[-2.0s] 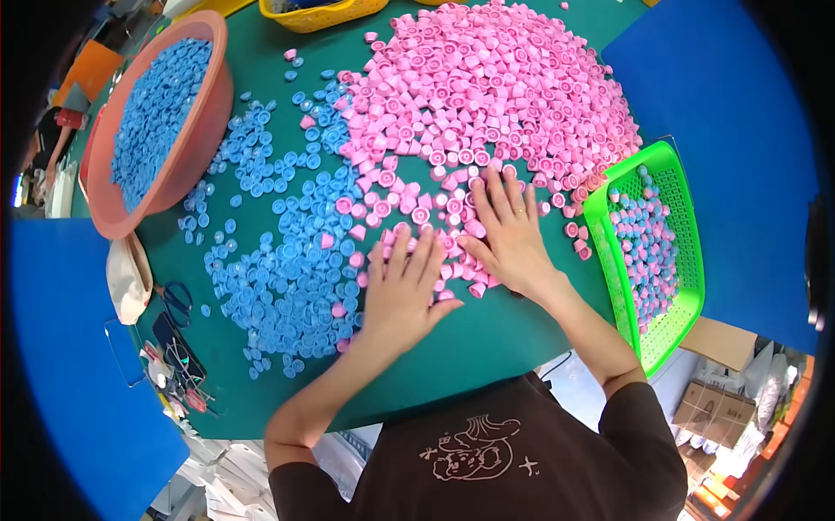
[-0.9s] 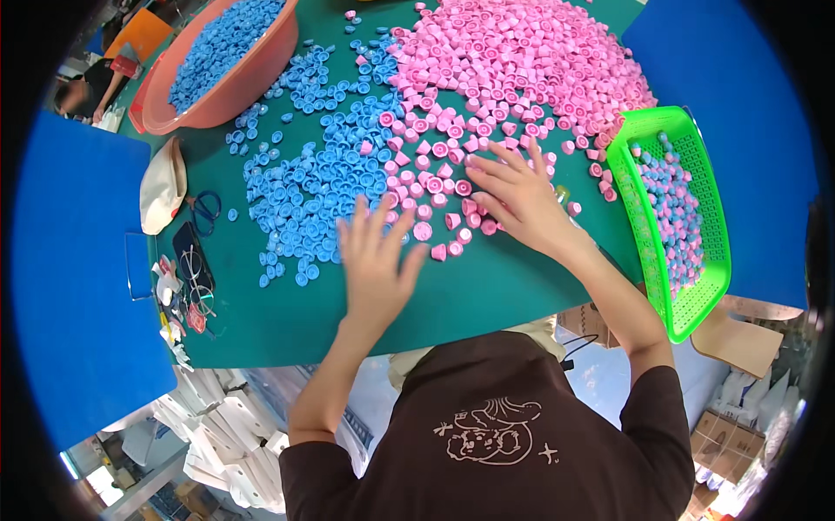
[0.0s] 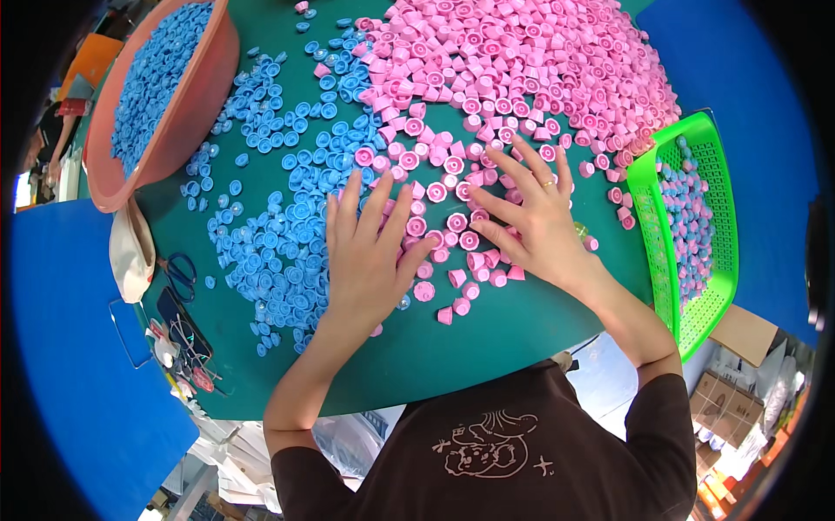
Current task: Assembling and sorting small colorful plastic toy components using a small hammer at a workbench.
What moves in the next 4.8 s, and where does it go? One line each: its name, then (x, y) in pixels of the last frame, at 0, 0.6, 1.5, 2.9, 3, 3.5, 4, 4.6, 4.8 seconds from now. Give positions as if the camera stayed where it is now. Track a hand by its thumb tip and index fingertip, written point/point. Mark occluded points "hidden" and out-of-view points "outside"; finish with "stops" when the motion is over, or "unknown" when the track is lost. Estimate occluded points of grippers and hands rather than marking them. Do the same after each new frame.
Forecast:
small pink plastic cup: hidden hidden hidden (492, 101) (471, 107) hidden hidden hidden hidden
left hand: (429, 243)/(411, 196) (437, 248)/(423, 203) (419, 154)/(411, 143) (428, 162)/(425, 144) (423, 158)/(418, 140) (434, 184)/(426, 173) (438, 185)/(434, 176) (431, 189)/(429, 180) (403, 195)/(400, 186)
right hand: (478, 229)/(472, 196) (461, 185)/(456, 157) (428, 138)/(426, 127) (494, 111)/(479, 91) (480, 123)/(464, 106) (456, 124)/(455, 116) (509, 163)/(506, 153) (498, 210)/(487, 197) (491, 210)/(484, 198)

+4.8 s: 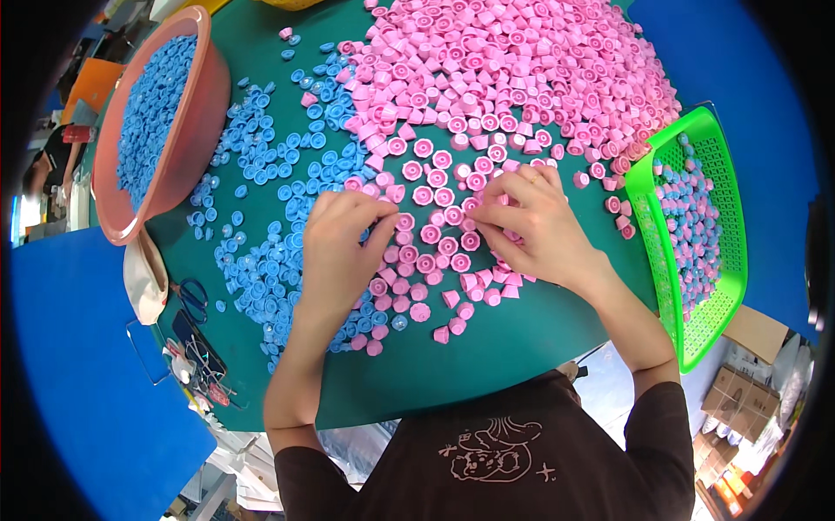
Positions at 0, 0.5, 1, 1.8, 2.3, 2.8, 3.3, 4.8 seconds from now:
left hand: (395, 219)/(390, 211) (363, 224)/(356, 217) (376, 246)/(369, 241) (375, 255)/(371, 248) (408, 286)/(408, 269) (466, 337)/(465, 307) (492, 322)/(486, 280) (438, 312)/(435, 290)
right hand: (482, 229)/(475, 218) (445, 221)/(433, 213) (379, 211)/(376, 206) (405, 193)/(400, 186) (506, 273)/(488, 260) (503, 302)/(492, 277) (523, 294)/(515, 275) (508, 218)/(513, 210)

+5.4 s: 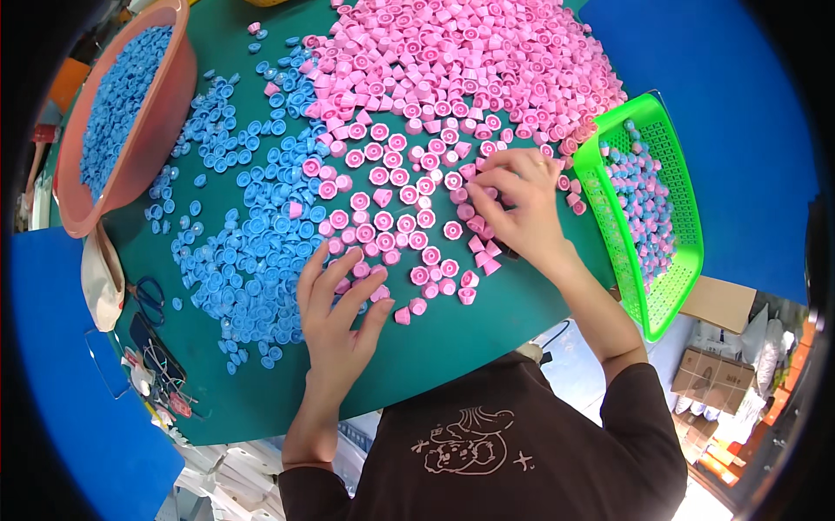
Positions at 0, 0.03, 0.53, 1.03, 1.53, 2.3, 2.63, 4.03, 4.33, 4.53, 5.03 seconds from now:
small black-handled mallet: hidden hidden hidden hidden hidden (554, 258) (610, 262) (466, 161) (436, 167) (414, 159) (436, 145)
small blue plastic cap: hidden hidden hidden hidden hidden hidden (229, 226) (353, 157) stops
small pink plastic cup: hidden hidden hidden (471, 196) (458, 208) hidden hidden hidden hidden hidden hidden
left hand: (385, 300)/(380, 280) (385, 300)/(379, 280) (382, 302)/(377, 279) (378, 302)/(372, 281) (255, 292)/(249, 273) (257, 233)/(252, 221) (228, 227)/(222, 223) (355, 171)/(346, 154) (360, 173)/(349, 158) (345, 178)/(334, 157) (200, 245)/(195, 240)
right hand: (468, 194)/(473, 187) (478, 192)/(481, 184) (471, 208)/(471, 198) (471, 207)/(472, 189) (452, 218)/(452, 202) (570, 273)/(578, 255) (601, 279)/(596, 264) (500, 216)/(494, 180) (482, 215)/(467, 173) (474, 213)/(453, 166) (479, 205)/(472, 170)

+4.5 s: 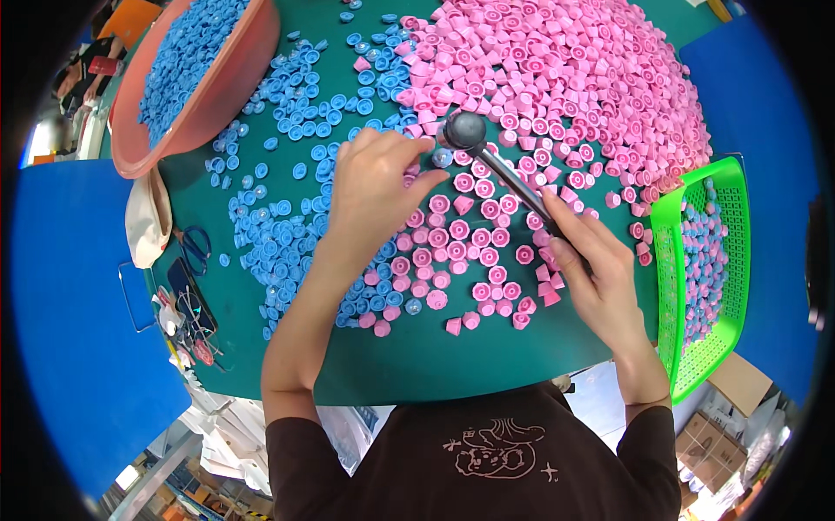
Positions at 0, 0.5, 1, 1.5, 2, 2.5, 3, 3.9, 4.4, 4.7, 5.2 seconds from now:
small black-handled mallet: (517, 186) (547, 168) (549, 168) (539, 170) (528, 166) (544, 146) (554, 154) (548, 169) (567, 156) (563, 168) (561, 171)
small blue plastic cap: hidden hidden (254, 208) (451, 126) (472, 134) stops
small blue plastic cap: hidden hidden hidden hidden hidden hidden (261, 163) (456, 127) stops
small blue plastic cap: hidden hidden hidden hidden hidden hidden hidden hidden hidden (265, 168) (358, 149)
left hand: (430, 175)/(423, 151) (262, 205)/(256, 199) (263, 209)/(254, 192) (442, 144)/(445, 118) (440, 145)/(440, 117) (230, 160)/(227, 155) (259, 171)/(245, 166) (449, 140)/(444, 112) (243, 156)/(237, 149) (264, 180)/(253, 168) (356, 164)/(345, 143)
right hand: (553, 245)/(545, 194) (558, 237)/(559, 198) (564, 229)/(564, 197) (568, 222)/(567, 182) (560, 217)/(555, 172) (569, 206)/(565, 163) (574, 212)/(573, 167) (578, 225)/(576, 180) (584, 215)/(583, 170) (583, 222)/(583, 181) (580, 229)/(582, 185)

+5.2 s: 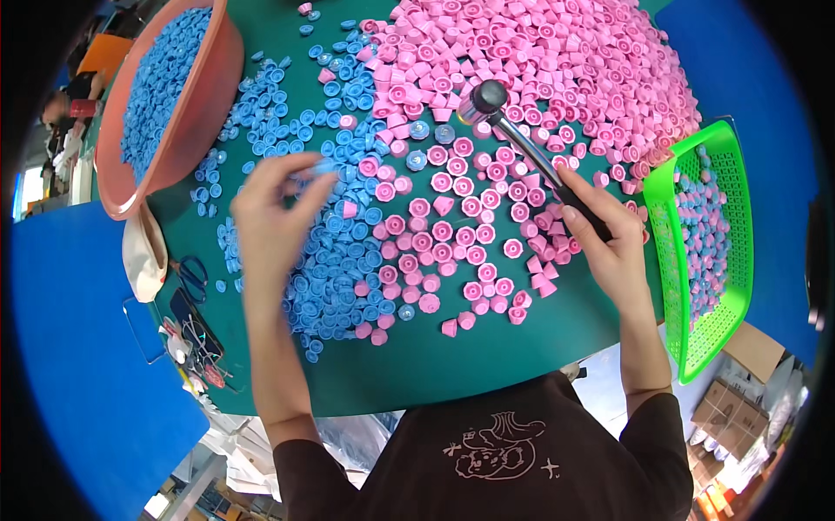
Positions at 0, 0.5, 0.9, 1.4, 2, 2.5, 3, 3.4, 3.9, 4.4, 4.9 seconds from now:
small black-handled mallet: (538, 158) (525, 179) (500, 178) (508, 174) (521, 167) (529, 159) (545, 165) (548, 175) (565, 175) (553, 188) (529, 176)
small blue plastic cap: (326, 165) (433, 155) stops
small blue plastic cap: hidden hidden hidden hidden hidden hidden hidden (274, 116) (440, 138) (460, 147) (463, 146)
left hand: (326, 180)/(313, 161) (432, 169)/(428, 146) (362, 160)/(348, 133) (293, 169)/(280, 154) (242, 173)/(234, 167) (266, 123)/(259, 117) (273, 115)/(264, 107) (275, 121)/(265, 116) (436, 150)/(427, 128) (456, 159)/(454, 137) (308, 85)/(300, 81)
right hand: (565, 215)/(562, 169) (559, 228)/(551, 182) (548, 231)/(531, 188) (549, 226)/(534, 180) (565, 230)/(553, 180) (561, 217)/(554, 170) (571, 220)/(568, 174) (573, 230)/(573, 184) (582, 231)/(583, 187) (576, 238)/(576, 195) (570, 227)/(559, 183)

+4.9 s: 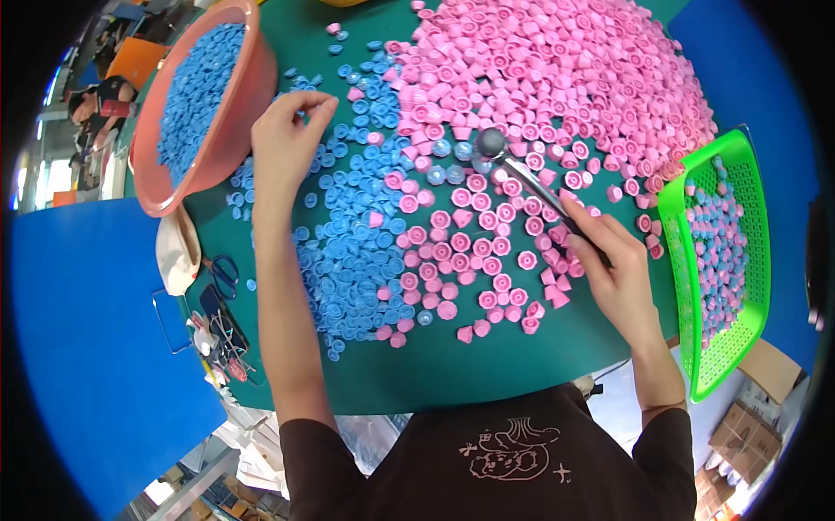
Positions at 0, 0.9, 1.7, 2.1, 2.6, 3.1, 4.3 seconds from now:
small black-handled mallet: (540, 190) (553, 218) (555, 189) (566, 198) (570, 210) (578, 217) (568, 191)
small blue plastic cap: hidden hidden hidden hidden hidden (432, 144) (456, 199)
left hand: (335, 104)/(328, 100) (476, 195)/(466, 174) (351, 79)/(346, 75) (388, 59)/(376, 52) (396, 66)/(375, 66) (430, 148)/(413, 127) (302, 163)/(296, 156)
right hand: (580, 240)/(569, 197) (576, 265)/(575, 224) (582, 250)/(578, 205) (586, 250)/(585, 207) (588, 260)/(588, 219) (591, 269)/(594, 228) (583, 246)/(584, 203)

